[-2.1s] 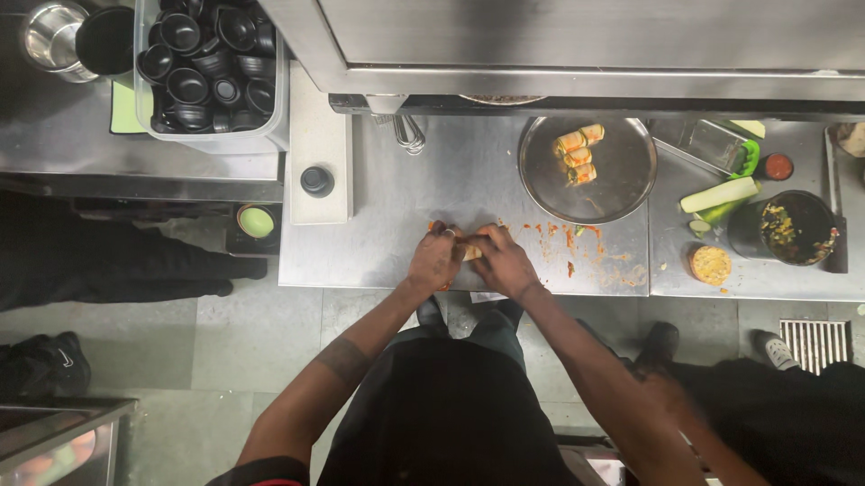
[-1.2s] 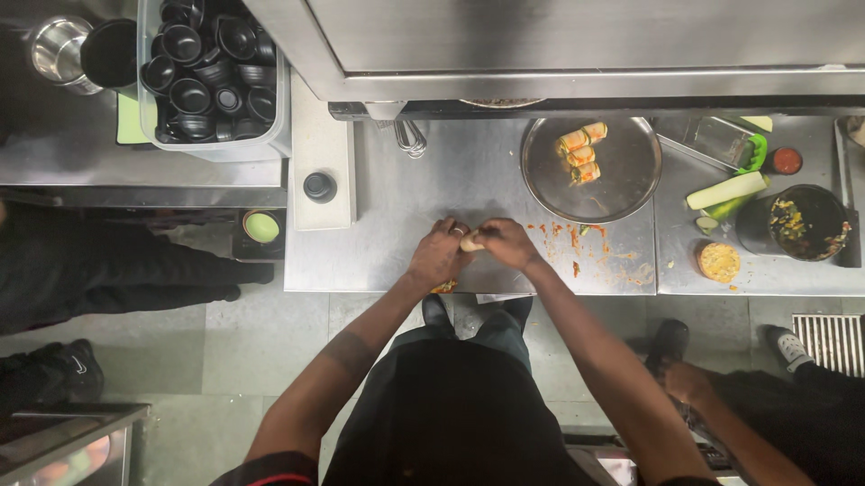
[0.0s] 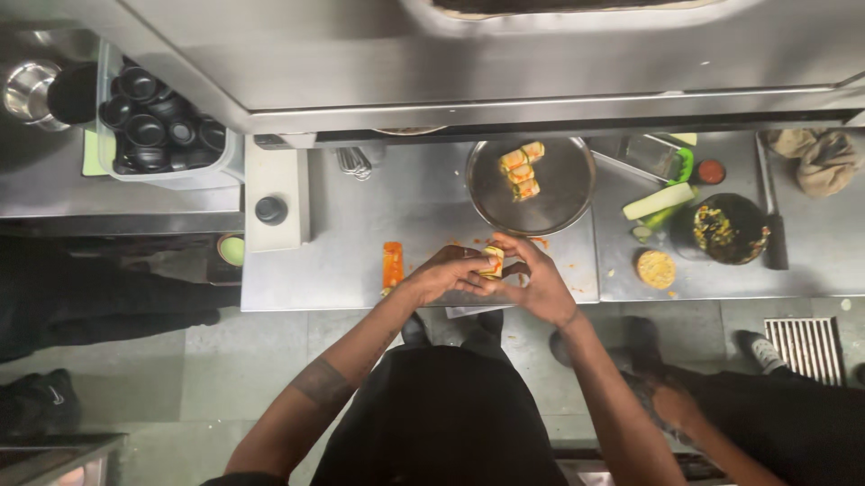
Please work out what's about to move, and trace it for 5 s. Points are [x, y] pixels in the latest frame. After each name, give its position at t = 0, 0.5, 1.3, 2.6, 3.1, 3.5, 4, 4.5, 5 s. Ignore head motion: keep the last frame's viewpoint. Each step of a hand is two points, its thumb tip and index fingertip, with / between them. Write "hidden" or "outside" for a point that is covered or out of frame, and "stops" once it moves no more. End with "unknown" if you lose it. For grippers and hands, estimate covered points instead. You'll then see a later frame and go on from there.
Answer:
stuffed zucchini roll: [492, 262] [558, 251] [549, 161] [559, 163] stops
stuffed zucchini roll: [392, 266] [392, 266] [392, 266] [407, 283] [400, 277] [411, 274] [407, 276] [401, 278] [398, 269]
left hand: [492, 260]/[497, 264] [559, 254]/[530, 231] [486, 300]/[453, 291] [398, 314]/[402, 303] [395, 295]/[395, 290] [403, 268]/[403, 266] [409, 269]/[403, 275] [399, 291]/[395, 275] [399, 275]/[398, 263]
right hand: [493, 279]/[494, 241] [566, 241]/[549, 233] [558, 156]/[562, 155] [423, 309]/[422, 303] [422, 293]/[424, 288] [421, 267]/[423, 259] [411, 290]/[404, 270] [407, 287]/[404, 268] [410, 284]/[405, 262]

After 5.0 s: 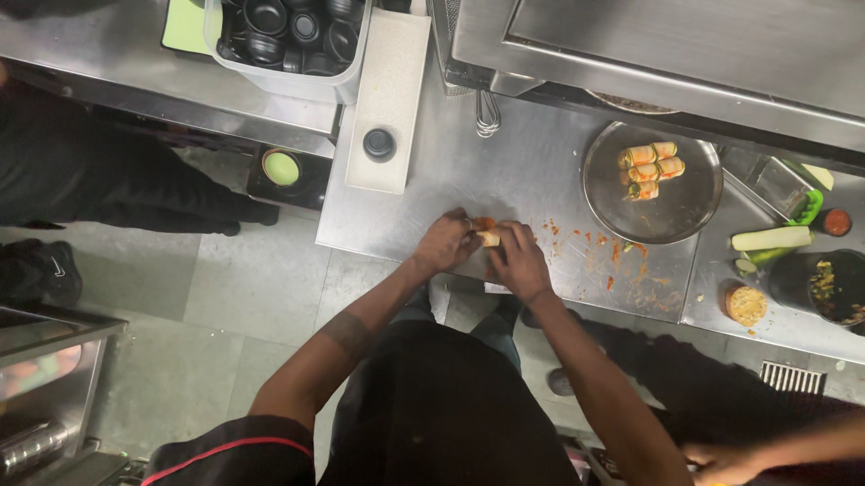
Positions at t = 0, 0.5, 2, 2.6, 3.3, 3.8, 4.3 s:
stuffed zucchini roll: [488, 236] [488, 228] [591, 247] [694, 196] [693, 188] stops
left hand: [480, 241]/[482, 227] [479, 239]/[481, 218] [577, 248]/[562, 247] [602, 261]/[574, 230] [523, 264]/[509, 247] unknown
right hand: [490, 254]/[494, 230] [492, 245]/[493, 211] [581, 255]/[582, 226] [685, 191]/[689, 180] outside outside outside

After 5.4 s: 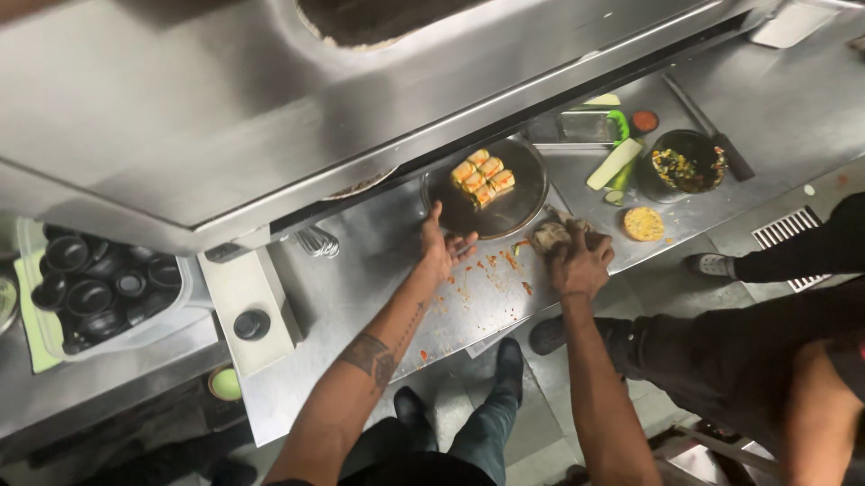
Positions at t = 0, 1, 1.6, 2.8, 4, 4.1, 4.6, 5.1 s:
brown wiping cloth: [557, 236] [395, 338] [469, 313] [400, 316] [382, 284] stops
left hand: [438, 201]/[456, 217] [277, 406]/[301, 391] [269, 460]/[289, 440] [377, 375]/[339, 357] [529, 83]/outside [452, 223]/[394, 171] [343, 219]/[336, 226] [344, 228]/[339, 239]
right hand: [560, 244]/[569, 220] [396, 361]/[392, 352] [454, 323]/[482, 299] [416, 307]/[410, 295] [389, 238]/[398, 214] [409, 224]/[422, 203] [435, 221]/[435, 206] [445, 184]/[458, 171]

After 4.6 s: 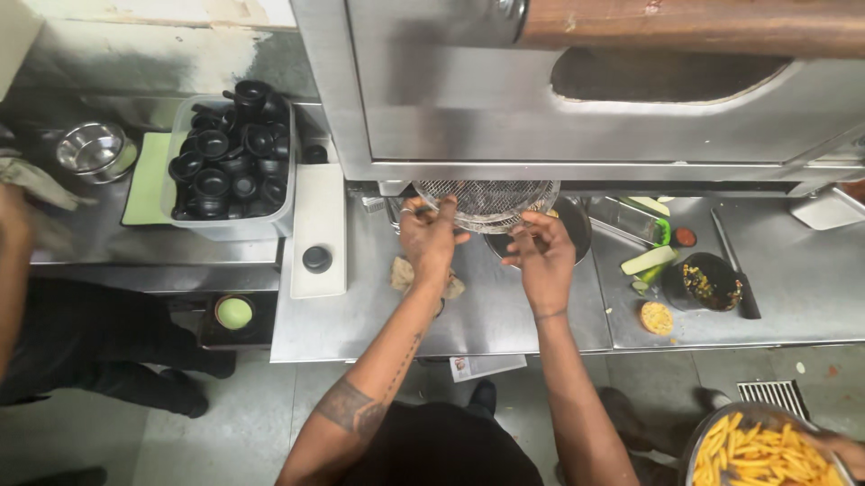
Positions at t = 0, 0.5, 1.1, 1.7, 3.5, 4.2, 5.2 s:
round wire mesh screen: [487, 193] [477, 190] [477, 245] [528, 306] hidden outside hidden
round yellow bread slice: [655, 317] [655, 317] [650, 286] [622, 287] hidden hidden hidden
steel oven door with wooden handle: [622, 88] [622, 88] [622, 88] [622, 88] [546, 215] [576, 245] [702, 15]
left hand: [450, 200]/[437, 204] [448, 207]/[437, 214] [460, 310]/[438, 279] [484, 344]/[481, 317] [514, 328]/[539, 299] [529, 338]/[554, 315] [645, 131]/[628, 46]
right hand: [521, 228]/[525, 217] [532, 207]/[544, 202] [620, 289]/[660, 282] [604, 308]/[628, 279] unknown

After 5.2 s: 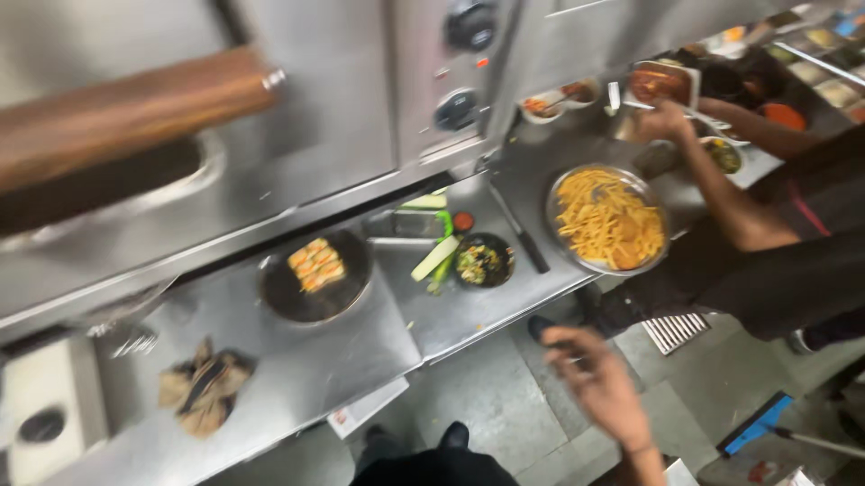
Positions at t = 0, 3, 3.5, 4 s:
steel container of grated cheese: hidden outside outside [636, 187]
right hand: [551, 362]/[547, 339] outside unknown

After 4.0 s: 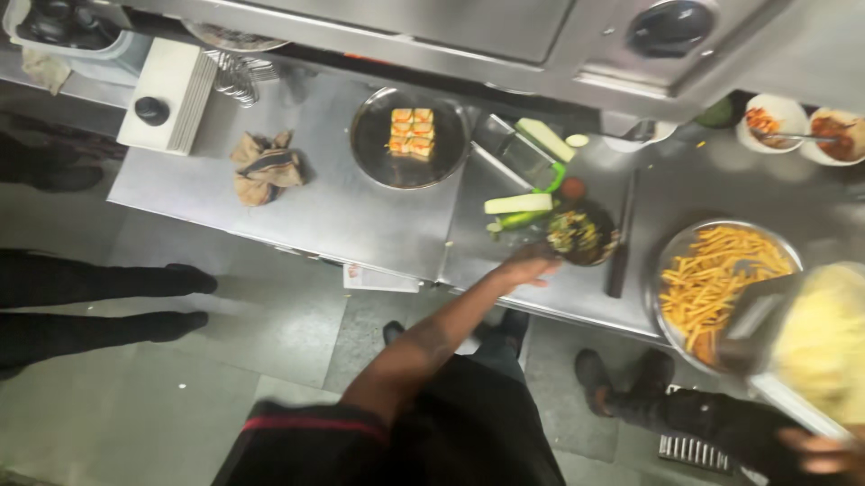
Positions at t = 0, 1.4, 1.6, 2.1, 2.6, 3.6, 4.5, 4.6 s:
steel container of grated cheese: [818, 344] [477, 237] [478, 233] [454, 232] stops
small lump of cheese: hidden hidden hidden [451, 215] [472, 220] [410, 198] [356, 192] [357, 193]
left hand: [558, 262]/[557, 251] [441, 266]/[435, 243] [439, 264]/[432, 244] [427, 225]/[435, 199] [439, 203]/[456, 189] [400, 136]/[457, 146] [342, 142]/[396, 133] [344, 145]/[397, 135]
right hand: [836, 445]/[821, 437] [457, 231]/[460, 226] [468, 234]/[469, 226] [463, 226]/[469, 218] [486, 214]/[480, 211] [401, 186]/[396, 169] [348, 191]/[344, 174] [344, 188]/[341, 173]

